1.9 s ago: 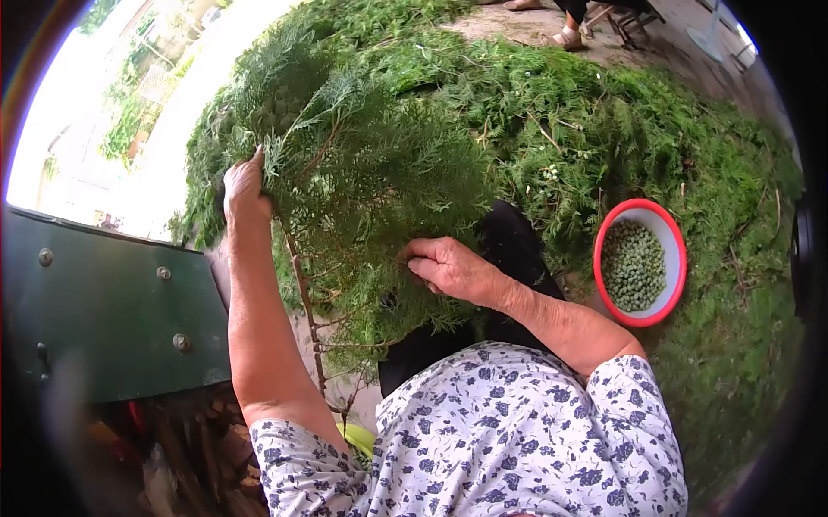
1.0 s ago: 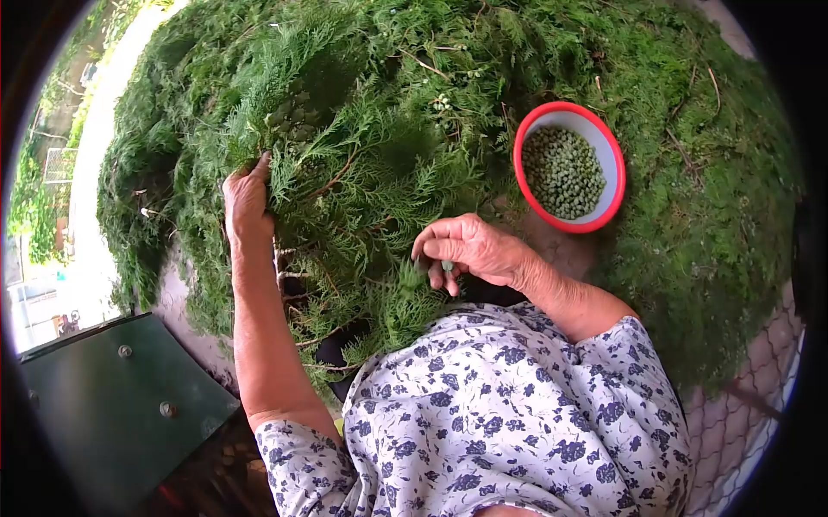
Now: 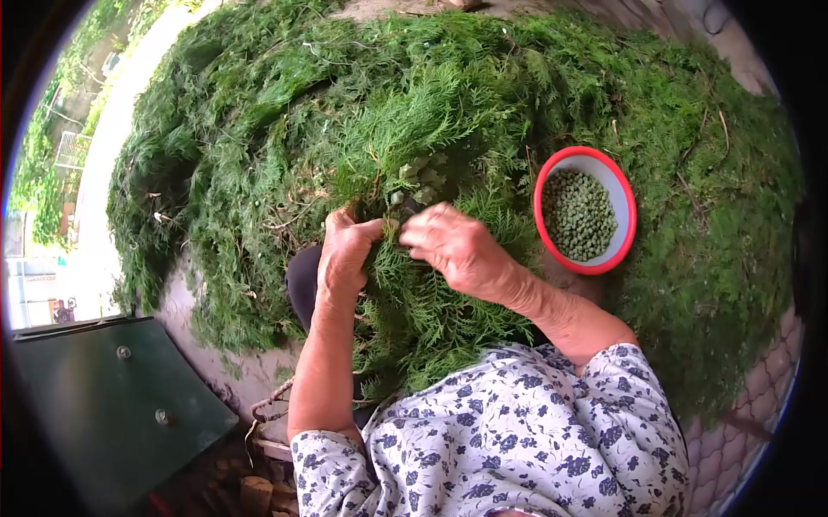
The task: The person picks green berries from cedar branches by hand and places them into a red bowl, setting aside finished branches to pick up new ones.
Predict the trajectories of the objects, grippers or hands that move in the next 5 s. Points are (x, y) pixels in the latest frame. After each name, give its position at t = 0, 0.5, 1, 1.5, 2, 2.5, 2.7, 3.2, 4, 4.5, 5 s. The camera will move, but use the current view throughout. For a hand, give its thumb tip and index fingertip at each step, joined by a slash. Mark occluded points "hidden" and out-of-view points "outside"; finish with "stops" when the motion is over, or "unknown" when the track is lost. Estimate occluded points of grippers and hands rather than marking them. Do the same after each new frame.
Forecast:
leafy cedar branch: (420, 246) (395, 256) (394, 261) (395, 258) (393, 258) (393, 251) (394, 251) (396, 255) stops
handful of green cedar berries: hidden hidden (401, 209) (426, 173) (443, 207) (438, 193) (437, 187) (432, 172) hidden hidden hidden
left hand: (393, 220)/(389, 204) (376, 220)/(373, 200) (372, 203)/(374, 201) (377, 201)/(384, 198) (379, 192)/(383, 189) (387, 185)/(388, 186) (392, 189)/(391, 182) (389, 189)/(387, 186) (381, 190)/(375, 192) (384, 180)/(384, 178) (383, 178)/(379, 178)
right hand: (418, 257)/(415, 243) (398, 213)/(401, 184) (401, 218)/(400, 203) (405, 181)/(413, 166) (434, 181)/(431, 186) (409, 190)/(403, 168) (410, 190)/(403, 169) (422, 178)/(425, 172) (408, 210)/(410, 201) (409, 173)/(405, 152) (401, 182)/(400, 166)

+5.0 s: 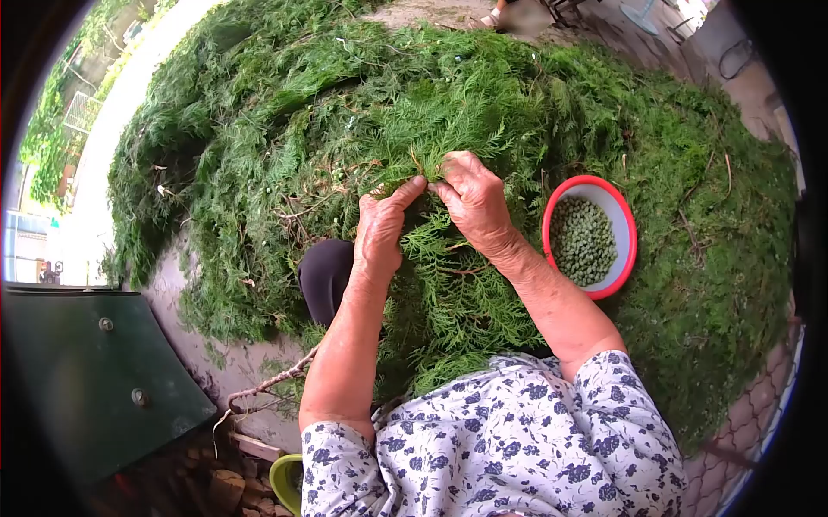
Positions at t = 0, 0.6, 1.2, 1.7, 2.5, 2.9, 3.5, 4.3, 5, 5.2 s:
leafy cedar branch: (435, 256) (444, 251) (477, 248) (471, 253) (471, 253) (471, 253) (450, 254) (426, 263) (270, 194) (293, 142)
handful of green cedar berries: hidden (476, 184) (485, 198) (488, 208) (491, 225) (609, 235) hidden hidden hidden hidden
handful of green cedar berries: hidden hidden hidden hidden hidden hidden hidden hidden (320, 31) (352, 30)
left hand: (420, 178)/(413, 178) (417, 180)/(400, 185) (466, 198)/(462, 180) (434, 189)/(432, 190) (441, 194)/(446, 184) (411, 206)/(401, 195) (412, 199)/(386, 159) (397, 187)/(383, 163) (291, 83)/(287, 67) (282, 84)/(281, 76)
right hand: (436, 184)/(438, 168) (479, 170)/(469, 162) (497, 178)/(474, 165) (494, 179)/(470, 177) (495, 194)/(472, 193) (614, 210)/(613, 205) (495, 171)/(489, 160) (413, 169)/(380, 140) (308, 42)/(312, 21) (352, 27)/(357, 12)

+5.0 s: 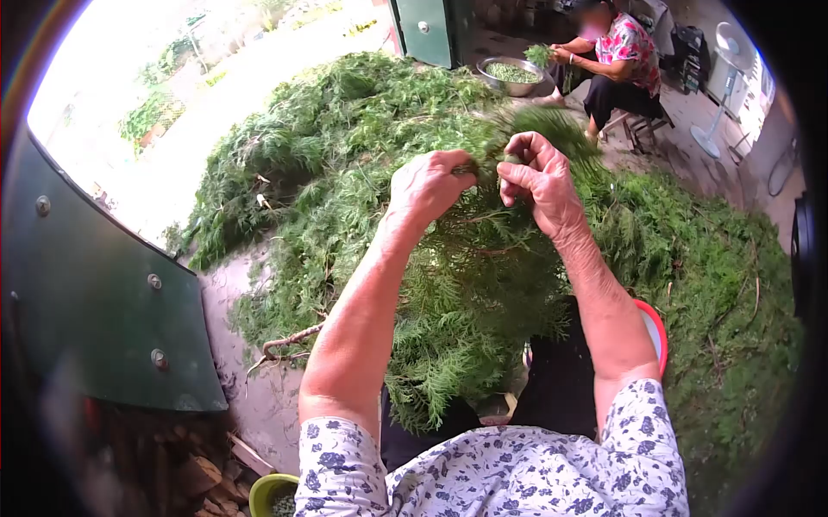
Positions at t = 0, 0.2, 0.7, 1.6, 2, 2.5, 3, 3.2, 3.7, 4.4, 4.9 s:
leafy cedar branch: (468, 258) (470, 228) (479, 208) (483, 212) (485, 204) (482, 209) (485, 220) (488, 217) (490, 213) (491, 221) (494, 224)
handful of green cedar berries: (511, 163) (515, 159) (495, 165) (483, 188) (489, 181) (489, 178) (507, 194) (511, 182) stops
left hand: (473, 184)/(468, 169) (451, 175)/(445, 166) (449, 188)/(444, 181) (474, 191)/(470, 186) (465, 181)/(464, 181) (471, 189)/(469, 186) (467, 190)/(449, 175) (473, 191)/(457, 181) (478, 194)/(473, 185) (480, 197)/(469, 188) (484, 201)/(470, 190)
right hand: (503, 168)/(506, 152) (516, 157)/(519, 145) (495, 164)/(490, 147) (479, 195)/(477, 170) (492, 173)/(482, 167) (485, 177)/(481, 168) (504, 173)/(500, 176) (494, 175)/(497, 174) (496, 176)/(494, 179) (508, 163)/(509, 164) (512, 162)/(507, 174)

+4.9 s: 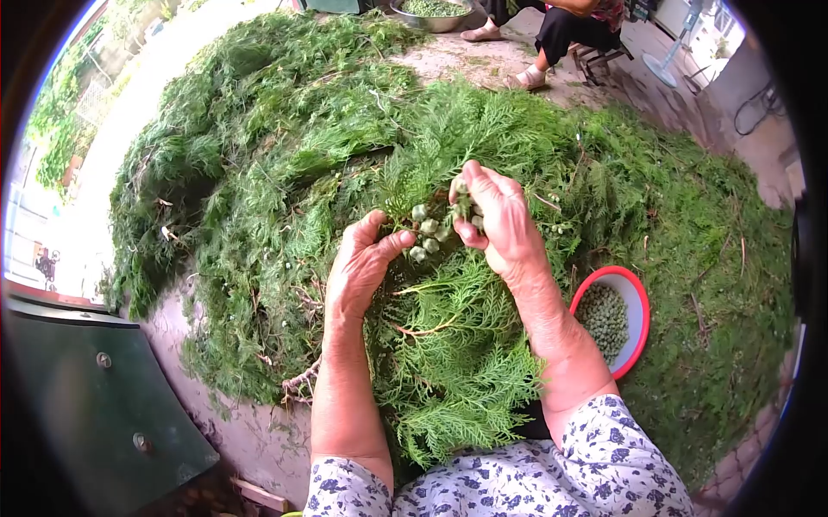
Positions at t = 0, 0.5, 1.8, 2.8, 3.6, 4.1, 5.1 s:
leafy cedar branch: (442, 313) (436, 309) (440, 306) (432, 306) (428, 306) (418, 302) (429, 296)
handful of green cedar berries: (468, 208) (459, 210) (430, 208) (431, 218) (441, 212) (429, 218) (611, 286)
left hand: (418, 238)/(394, 212) (412, 229)/(398, 209) (413, 239)/(385, 199) (395, 230)/(369, 198) (394, 227)/(367, 197) (382, 226)/(355, 193) (378, 245)/(344, 182)
right hand: (460, 171)/(453, 191) (454, 178)/(441, 180) (428, 208)/(429, 191) (427, 235)/(420, 206) (435, 193)/(429, 189) (413, 233)/(414, 208) (613, 271)/(613, 262)

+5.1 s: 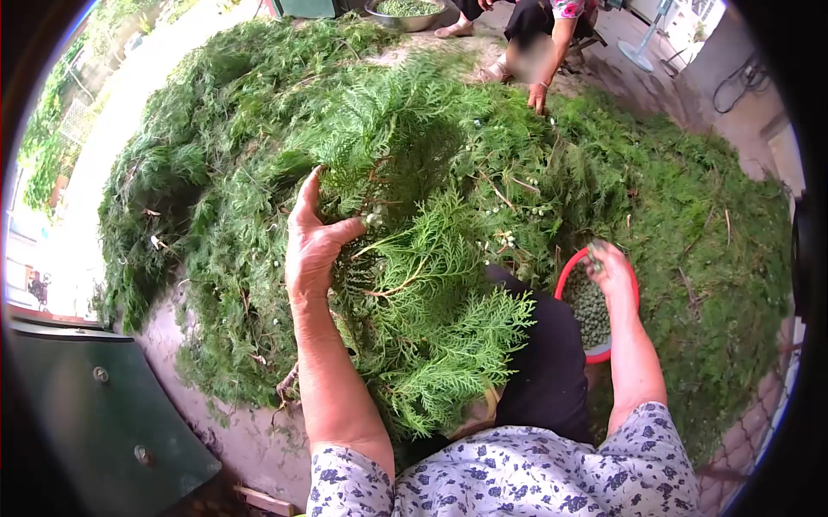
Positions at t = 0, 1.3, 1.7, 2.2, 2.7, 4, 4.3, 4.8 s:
leafy cedar branch: (411, 271) (388, 285) (388, 285) (391, 285) (394, 288) (417, 284) (402, 272) (372, 266)
left hand: (359, 225)/(325, 169) (352, 219)/(323, 180) (359, 221)/(346, 195) (349, 207)/(329, 185) (356, 207)/(331, 177) (398, 222)/(390, 204) (349, 207)/(344, 195) (269, 204)/(266, 191)
right hand: (595, 245)/(594, 237) (387, 215)/(387, 203) (374, 223)/(376, 204) (392, 219)/(387, 214) (377, 222)/(383, 222) (396, 205)/(383, 182) (469, 159)/(456, 152) (606, 260)/(604, 256)

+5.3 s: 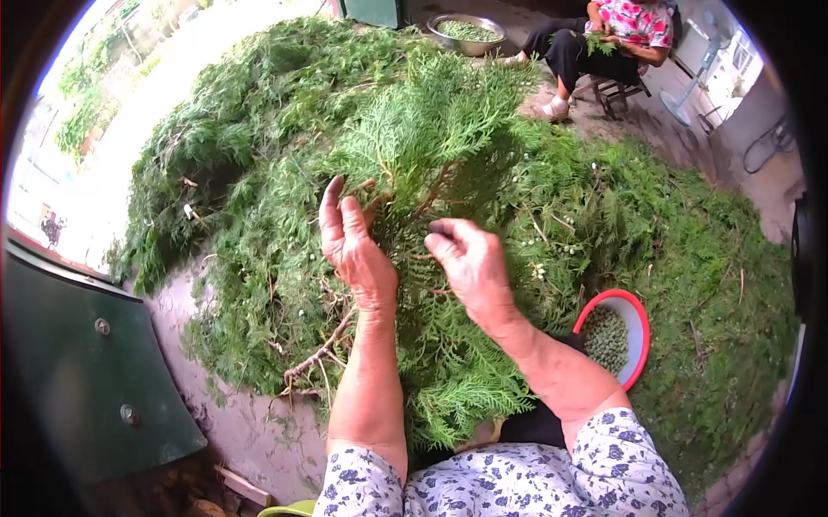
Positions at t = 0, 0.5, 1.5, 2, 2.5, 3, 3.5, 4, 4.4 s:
leafy cedar branch: (427, 258) (423, 278) (348, 282) (276, 176) (328, 162) (262, 120) (183, 85) (224, 140) (259, 185)
left hand: (345, 199)/(338, 180) (367, 196)/(367, 187) (277, 294)/(269, 293) (208, 237)/(213, 237) (237, 263)/(240, 261) (151, 210)/(161, 209) (73, 120)/(100, 119) (74, 169)/(108, 168) (118, 192)/(150, 189)
right hand: (429, 239)/(432, 232) (409, 249)/(408, 248) (487, 205)/(486, 189) (486, 214)/(482, 204) (487, 224)/(485, 209) (497, 225)/(489, 214) (457, 265)/(453, 242) (444, 349)/(446, 301) (486, 374)/(484, 369)

